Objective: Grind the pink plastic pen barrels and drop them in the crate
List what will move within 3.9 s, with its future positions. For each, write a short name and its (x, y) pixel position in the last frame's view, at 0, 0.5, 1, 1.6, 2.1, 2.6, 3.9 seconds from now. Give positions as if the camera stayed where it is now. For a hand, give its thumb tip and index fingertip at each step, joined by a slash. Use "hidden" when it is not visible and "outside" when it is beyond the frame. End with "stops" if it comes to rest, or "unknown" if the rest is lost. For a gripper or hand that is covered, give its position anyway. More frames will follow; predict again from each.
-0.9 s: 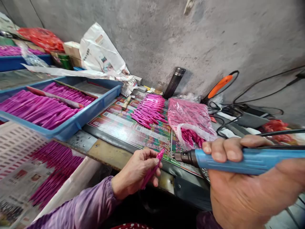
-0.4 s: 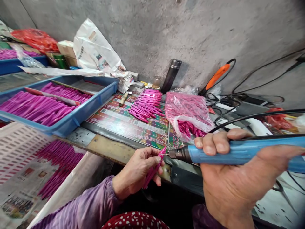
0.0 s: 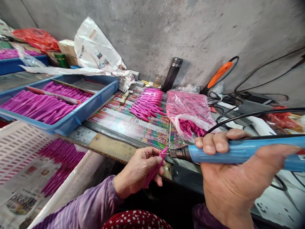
pink plastic pen barrel: (156, 167) (156, 169) (157, 168) (156, 153) (157, 152) (165, 153) (168, 150)
blue electric rotary tool: (243, 152) (238, 154) (236, 155) (248, 155) (240, 149) (242, 148) (248, 149)
left hand: (171, 159)/(164, 159) (171, 161)/(164, 161) (171, 160)/(165, 161) (166, 152)/(159, 157) (160, 153)/(162, 155) (163, 152)/(163, 157) (166, 149)/(164, 151)
right hand: (303, 140)/(233, 140) outside/(233, 144) outside/(234, 146) (241, 144)/(219, 143) (228, 138)/(212, 139) (243, 137)/(218, 138) (269, 139)/(228, 138)

